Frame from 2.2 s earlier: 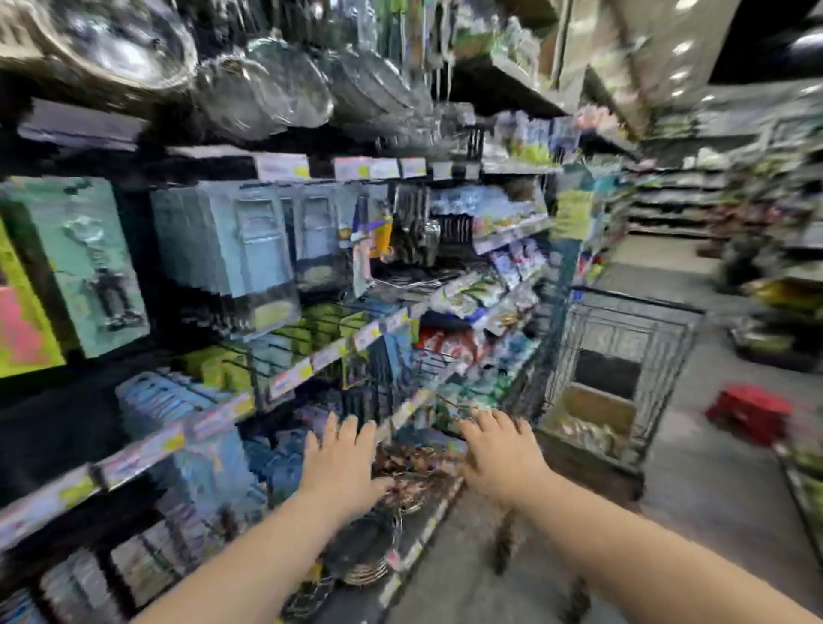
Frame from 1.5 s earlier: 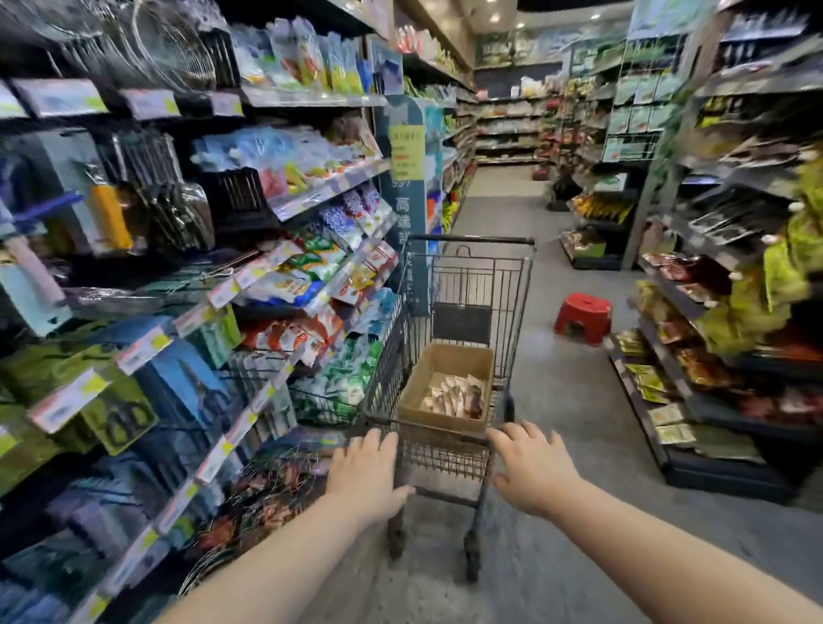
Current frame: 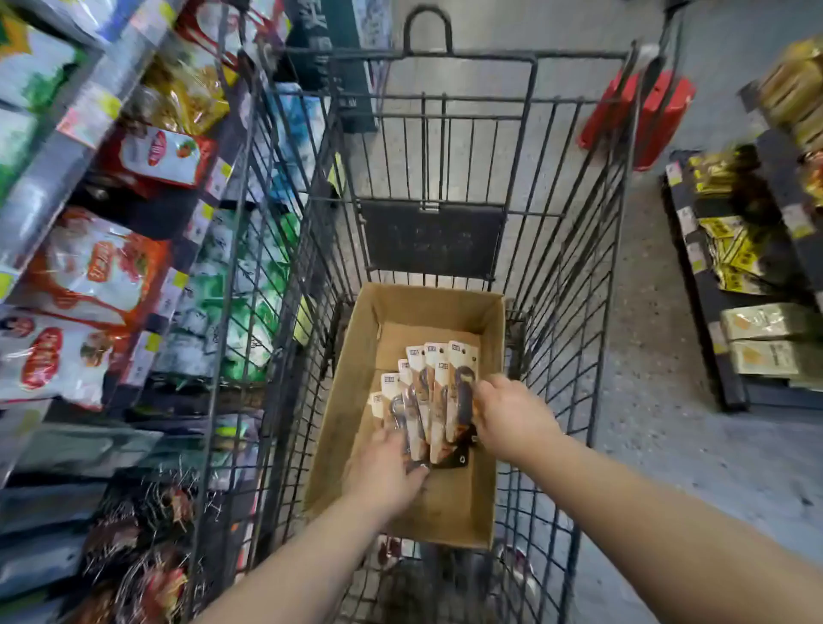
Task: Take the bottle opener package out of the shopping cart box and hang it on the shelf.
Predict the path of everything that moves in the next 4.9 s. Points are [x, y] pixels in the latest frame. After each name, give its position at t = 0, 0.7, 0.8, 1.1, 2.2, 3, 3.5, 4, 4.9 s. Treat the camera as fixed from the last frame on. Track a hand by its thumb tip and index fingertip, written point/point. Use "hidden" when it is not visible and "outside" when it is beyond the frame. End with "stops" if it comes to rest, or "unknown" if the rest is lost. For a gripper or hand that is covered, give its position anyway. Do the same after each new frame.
carded blue bottle opener: [463, 392] [453, 378] [435, 384] [438, 391] [424, 404] hidden hidden hidden hidden
carded blue bottle opener: [396, 412] [395, 409] [392, 414] [386, 416] [335, 464] hidden hidden hidden hidden
left hand: [427, 461]/[405, 426] [409, 414]/[388, 401] [406, 417]/[384, 405] [400, 421]/[381, 416] [301, 440]/[318, 441] unknown
right hand: [475, 410]/[472, 381] [445, 394]/[457, 374] [435, 396]/[444, 379] [430, 405]/[460, 395] [423, 411]/[434, 379] unknown

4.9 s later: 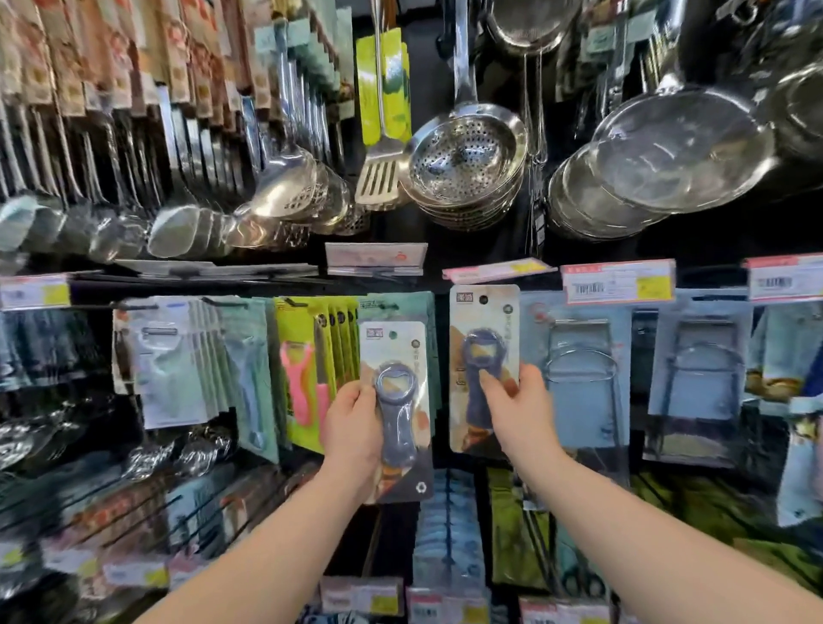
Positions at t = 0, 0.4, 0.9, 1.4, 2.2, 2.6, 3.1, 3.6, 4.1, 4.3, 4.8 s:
carded blue bottle opener: [484, 368] [480, 367] [482, 304] hidden hidden hidden hidden hidden hidden hidden hidden
carded blue bottle opener: [396, 412] [405, 405] [459, 392] [489, 382] [481, 354] [472, 351] stops
left hand: [367, 385]/[387, 389] [376, 380]/[390, 384] [431, 365]/[451, 363] [464, 354]/[479, 351] [481, 379]/[461, 352] [637, 571]/[625, 492] outside unknown
right hand: [484, 369]/[495, 380] [484, 359]/[488, 364] [468, 376]/[466, 377] [496, 364]/[496, 362] [503, 375]/[512, 351] [701, 590]/[727, 528] unknown

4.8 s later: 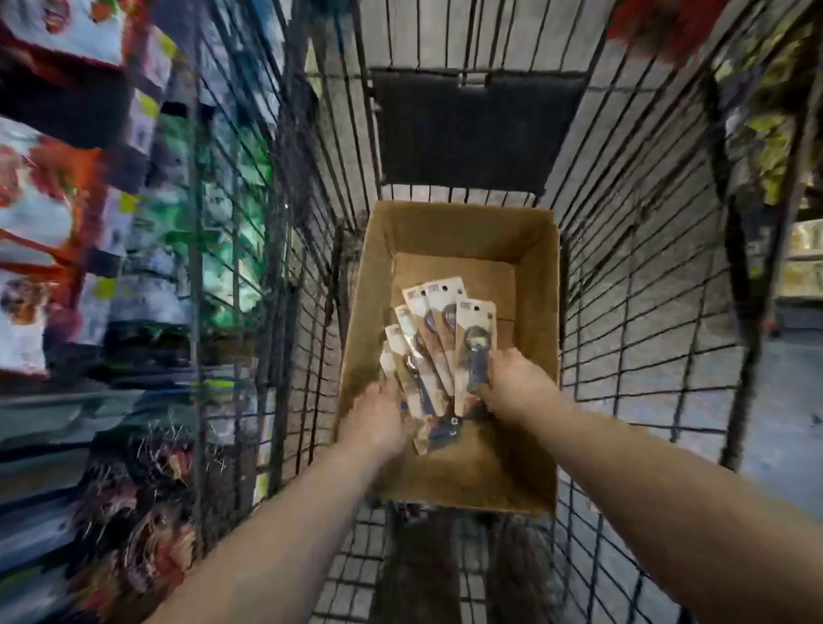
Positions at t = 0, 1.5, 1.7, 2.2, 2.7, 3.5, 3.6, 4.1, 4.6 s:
carded blue bottle opener: [473, 358] [493, 442] outside hidden hidden hidden hidden hidden hidden
carded blue bottle opener: [409, 376] [328, 446] outside hidden hidden hidden hidden hidden hidden
left hand: [419, 417]/[397, 380] [295, 457]/[312, 486] outside unknown
right hand: [476, 379]/[483, 357] [465, 421]/[482, 374] outside unknown

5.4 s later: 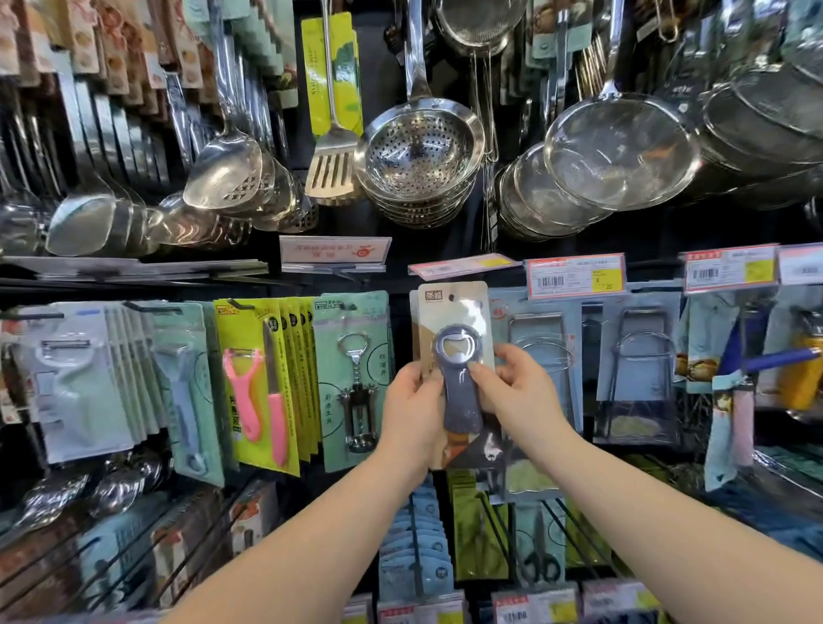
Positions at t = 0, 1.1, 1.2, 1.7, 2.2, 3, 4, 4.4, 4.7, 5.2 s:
carded blue bottle opener: [458, 373] [439, 339] stops
left hand: [441, 369]/[449, 361] [595, 560]/[575, 475] outside/[660, 548] outside unknown
right hand: [467, 362]/[474, 349] [636, 551]/[655, 494] outside/[776, 590] unknown

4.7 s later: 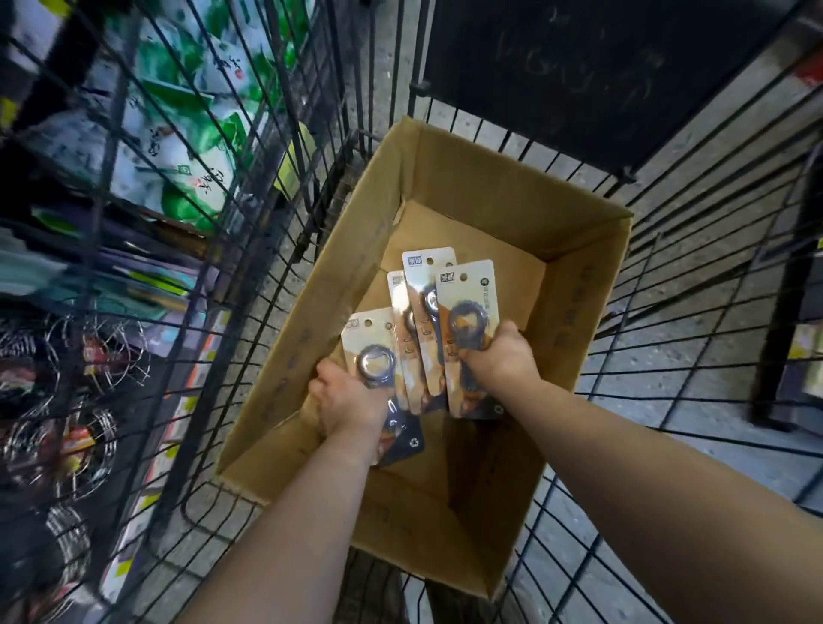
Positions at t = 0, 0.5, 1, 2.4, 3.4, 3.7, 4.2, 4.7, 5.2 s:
carded blue bottle opener: [469, 337] [472, 335] outside hidden hidden hidden hidden hidden hidden
carded blue bottle opener: [381, 383] [367, 423] outside hidden hidden hidden hidden hidden hidden
left hand: [392, 386]/[335, 366] [364, 420]/[352, 401] unknown
right hand: [465, 341]/[483, 331] [469, 340]/[481, 324] outside unknown

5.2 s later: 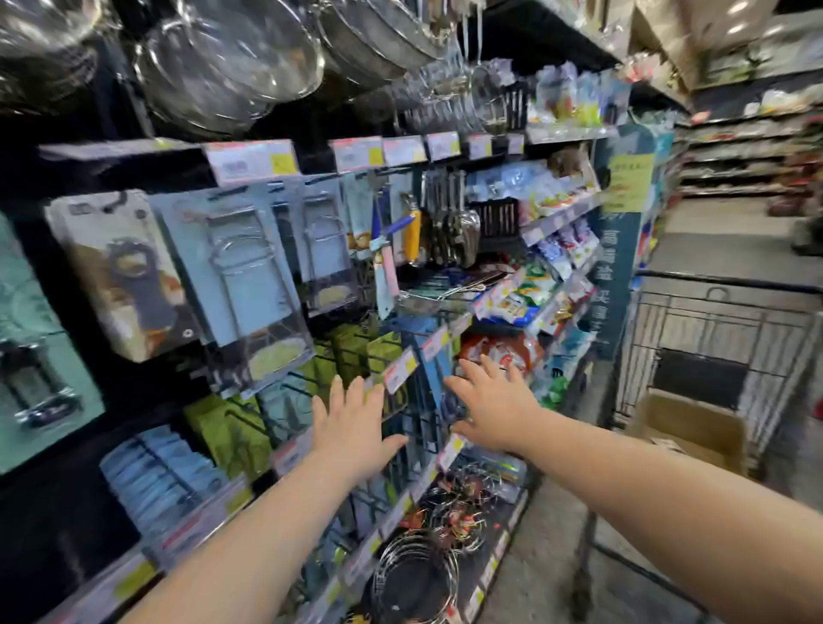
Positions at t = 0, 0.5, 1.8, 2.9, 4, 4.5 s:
carded blue bottle opener: hidden hidden [697, 408] [684, 461] [613, 372] [501, 407]
carded blue bottle opener: hidden hidden [687, 414] [670, 466] [610, 380] [552, 443]
left hand: [408, 428]/[378, 377] [666, 434]/[633, 385] [686, 423]/[660, 413] [674, 470]/[671, 464] [591, 383]/[601, 378] [496, 450]/[524, 443]
right hand: [447, 420]/[444, 369] [719, 446]/[710, 400] [718, 421]/[714, 412] [686, 466]/[694, 467] [625, 369]/[621, 370] [528, 403]/[512, 398]

